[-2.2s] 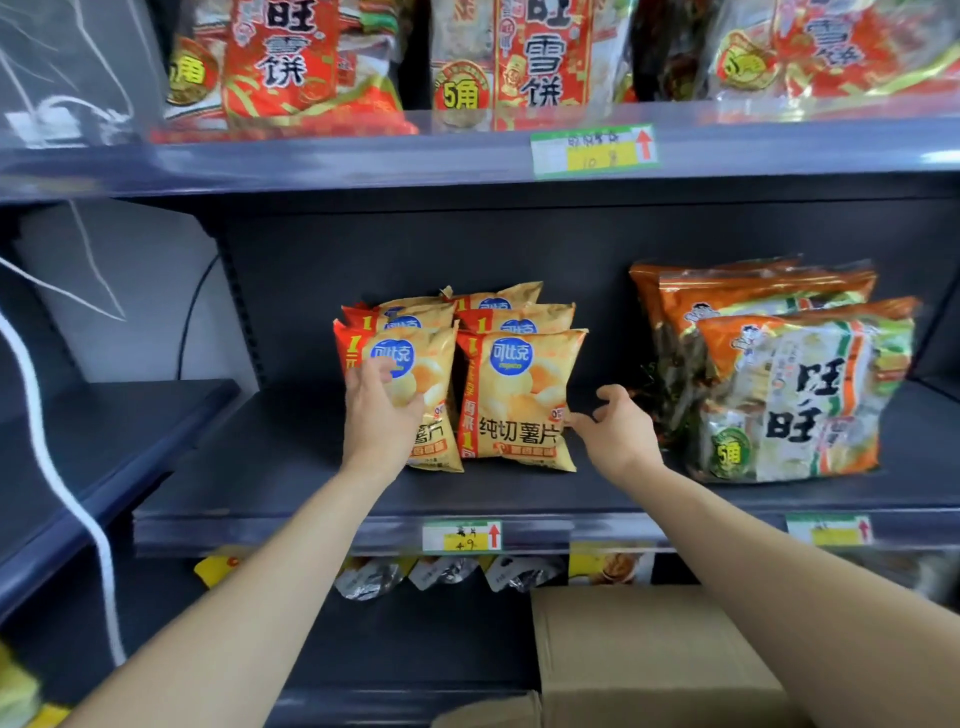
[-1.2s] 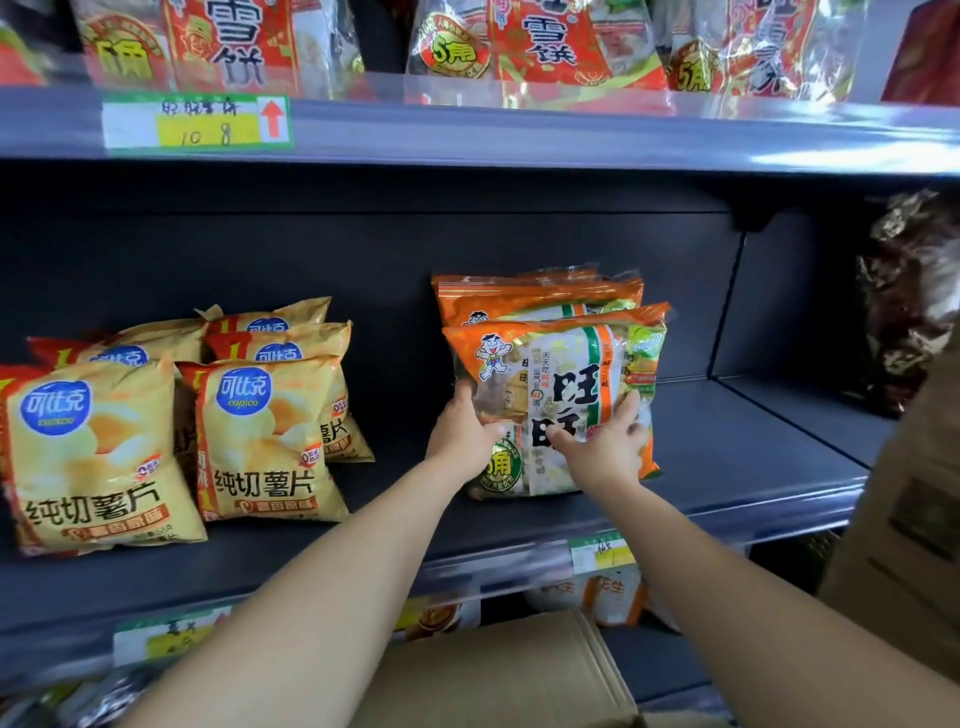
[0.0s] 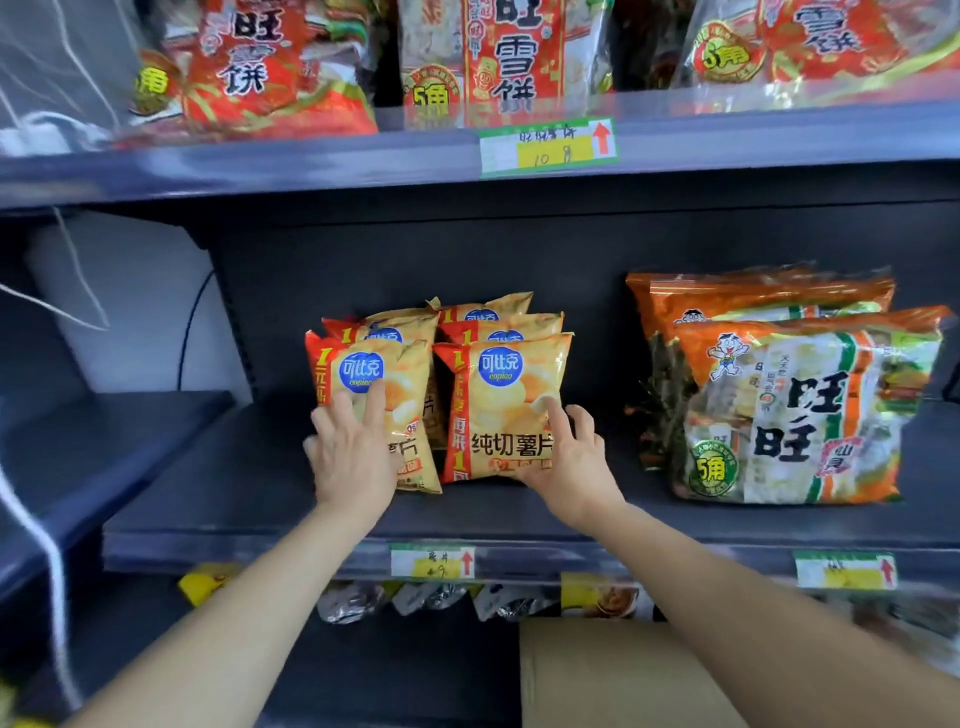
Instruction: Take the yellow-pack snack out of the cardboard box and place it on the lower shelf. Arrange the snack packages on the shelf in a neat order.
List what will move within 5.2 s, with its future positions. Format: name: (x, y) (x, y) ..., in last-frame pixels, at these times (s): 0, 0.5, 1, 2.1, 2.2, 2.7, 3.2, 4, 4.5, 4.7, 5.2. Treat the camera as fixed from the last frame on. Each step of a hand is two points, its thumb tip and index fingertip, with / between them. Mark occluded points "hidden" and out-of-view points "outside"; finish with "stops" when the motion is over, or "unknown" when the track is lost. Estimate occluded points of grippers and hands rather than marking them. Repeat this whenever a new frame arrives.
red snow cracker bag: (252, 63) (252, 63) (252, 63) (252, 63) (252, 63) (252, 63) (262, 59) (309, 182) (323, 186) (326, 186) (317, 169)
left hand: (399, 454)/(378, 383) (408, 450)/(381, 376) (452, 443)/(429, 379) (621, 351)/(677, 326) (600, 305)/(662, 288) outside outside (221, 81)/(270, 63) (278, 126)/(284, 102) (287, 133)/(288, 109) (247, 87)/(272, 93)
right hand: (522, 463)/(539, 399) (519, 456)/(541, 391) (560, 445)/(578, 393) (790, 318)/(731, 280) (789, 218)/(714, 198) outside outside outside/(406, 6) (440, 20)/(445, 42) (456, 22)/(465, 25) (425, 34)/(429, 29)

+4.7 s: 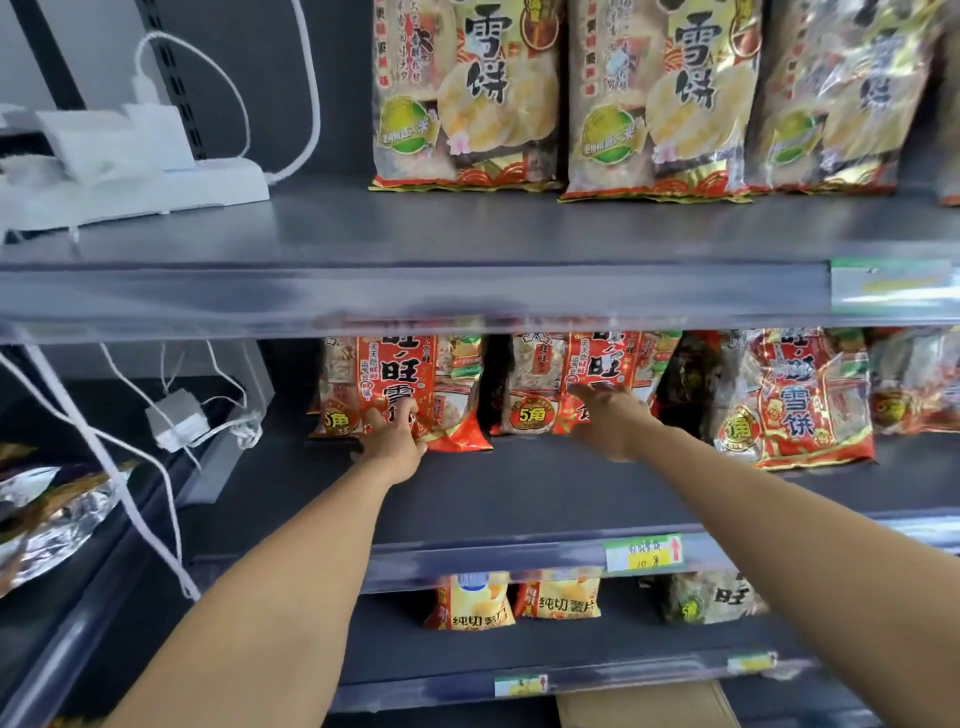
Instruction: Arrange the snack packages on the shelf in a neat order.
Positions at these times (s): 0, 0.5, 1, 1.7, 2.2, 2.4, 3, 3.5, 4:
red snow cracker bag: (401, 383) (401, 386) (398, 385) (406, 405) stops
red snow cracker bag: (792, 395) (792, 395) (792, 395) (789, 406) (780, 404) (764, 397) (753, 390) (759, 383) (771, 381)
red snow cracker bag: (915, 383) (915, 383) (915, 383) (915, 383) (915, 383) (915, 383) (915, 383) (950, 383) outside
left hand: (422, 442)/(416, 413) (400, 428)/(405, 406) (427, 442)/(439, 400) (648, 460)/(648, 447) (766, 460)/(769, 431) (745, 451)/(745, 406) (753, 441)/(753, 400) (788, 442)/(783, 400) (795, 446)/(787, 395)
right hand: (575, 426)/(566, 385) (552, 430)/(539, 384) (566, 435)/(551, 403) (756, 462)/(741, 443) (843, 470)/(807, 444) (827, 453)/(789, 426) (855, 440)/(812, 418) (938, 438)/(895, 429) (933, 443)/(884, 420)

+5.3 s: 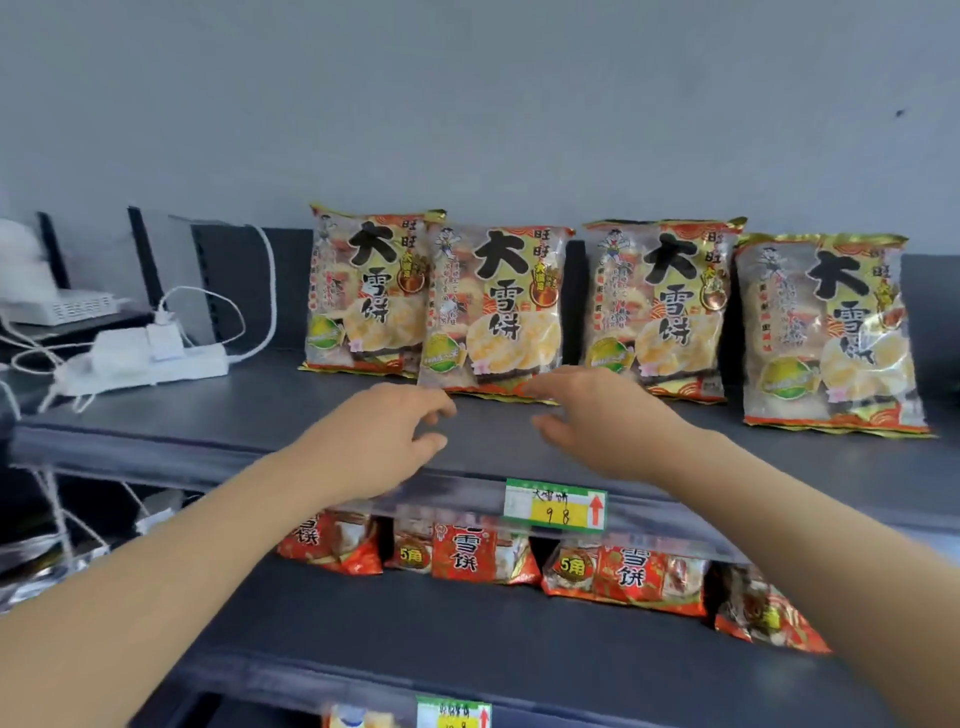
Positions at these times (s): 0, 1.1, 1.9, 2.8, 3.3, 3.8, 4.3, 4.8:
large beige snow cracker bag: (495, 311) (496, 301) (493, 300) (493, 300) (493, 300) (498, 303) (505, 308) (520, 309)
left hand: (450, 432)/(465, 401) (393, 355)/(418, 325) (582, 380)/(602, 361) (602, 400)/(636, 361) (552, 387)/(562, 368) (488, 376)/(512, 351) (405, 367)/(424, 341) (403, 354)/(435, 321)
right hand: (532, 405)/(519, 384) (473, 358)/(467, 340) (727, 397)/(723, 397) (789, 406)/(765, 388) (698, 382)/(682, 374) (614, 387)/(608, 361) (495, 378)/(485, 341) (480, 353)/(470, 314)

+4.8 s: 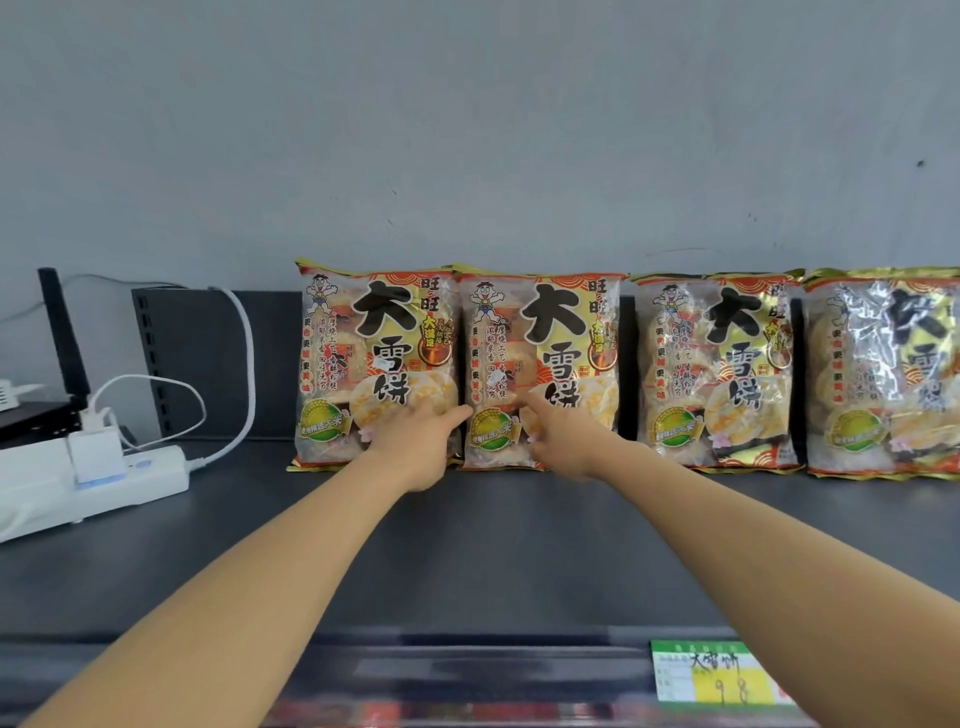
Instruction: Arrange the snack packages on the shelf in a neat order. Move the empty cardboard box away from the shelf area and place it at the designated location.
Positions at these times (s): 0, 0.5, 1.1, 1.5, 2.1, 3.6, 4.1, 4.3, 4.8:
left hand: (435, 445)/(469, 399) (481, 445)/(488, 430) (708, 506)/(724, 480) outside outside unknown
right hand: (536, 438)/(514, 389) (551, 443)/(536, 407) (747, 525)/(722, 485) outside unknown

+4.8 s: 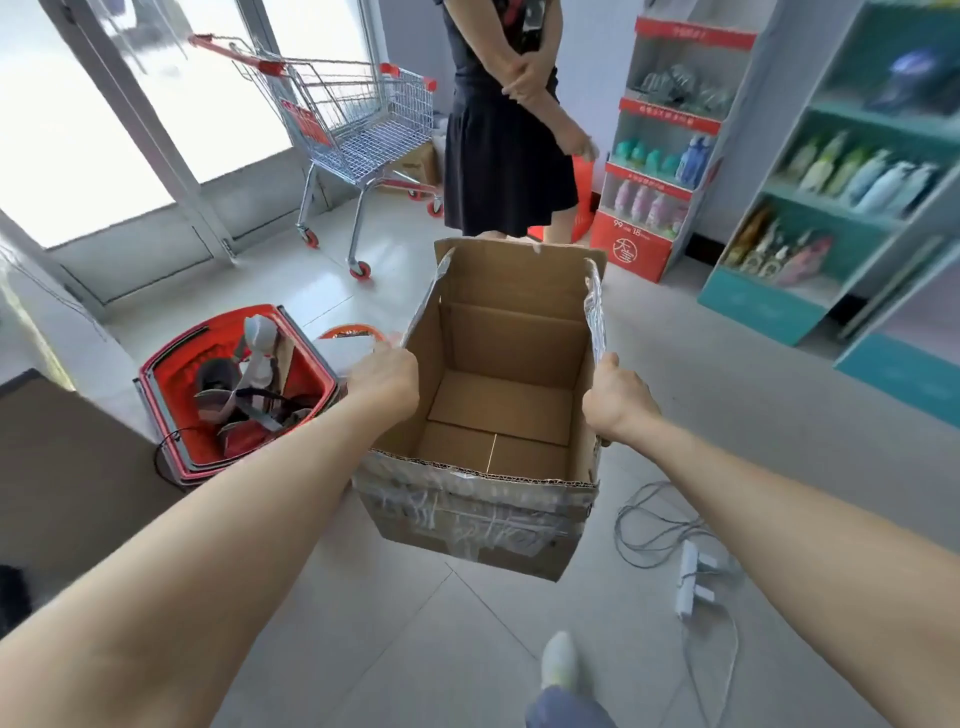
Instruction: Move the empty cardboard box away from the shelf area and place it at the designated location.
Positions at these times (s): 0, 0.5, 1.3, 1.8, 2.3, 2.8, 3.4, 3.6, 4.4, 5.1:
worn taped cardboard box: (492, 408) (517, 376) (623, 320) (652, 284) (632, 289) (615, 304) (619, 292) (620, 296) (620, 296) hidden
left hand: (388, 386)/(391, 362) (449, 314)/(449, 300) (579, 208)/(585, 207) (627, 175)/(631, 172) (616, 197)/(620, 192) (598, 241)/(601, 237) (613, 226)/(617, 224) (632, 201)/(641, 201) (569, 154)/(564, 155) (610, 569)/(581, 572)
right hand: (608, 392)/(612, 364) (627, 317)/(625, 302) (715, 248)/(727, 235) (736, 203)/(747, 193) (694, 217)/(704, 210) (667, 259)/(674, 252) (661, 233)/(662, 237) (666, 201)/(664, 206) (586, 143)/(570, 150) (515, 469)/(500, 501)

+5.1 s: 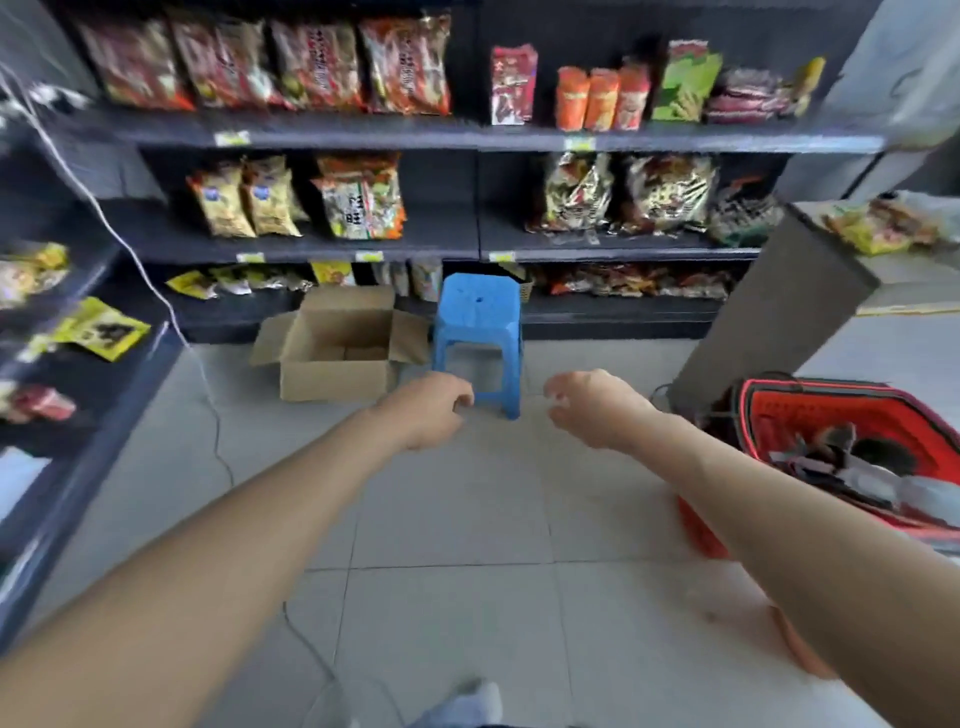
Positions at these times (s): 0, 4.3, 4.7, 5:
plain cardboard box with open flaps: (341, 345) (386, 147) (528, 178) (595, 200)
left hand: (453, 411)/(468, 407) (373, 186)/(368, 193) (520, 214)/(513, 218) unknown
right hand: (557, 401)/(546, 392) (451, 193)/(462, 194) (608, 240)/(597, 238) (647, 275)/(644, 263)

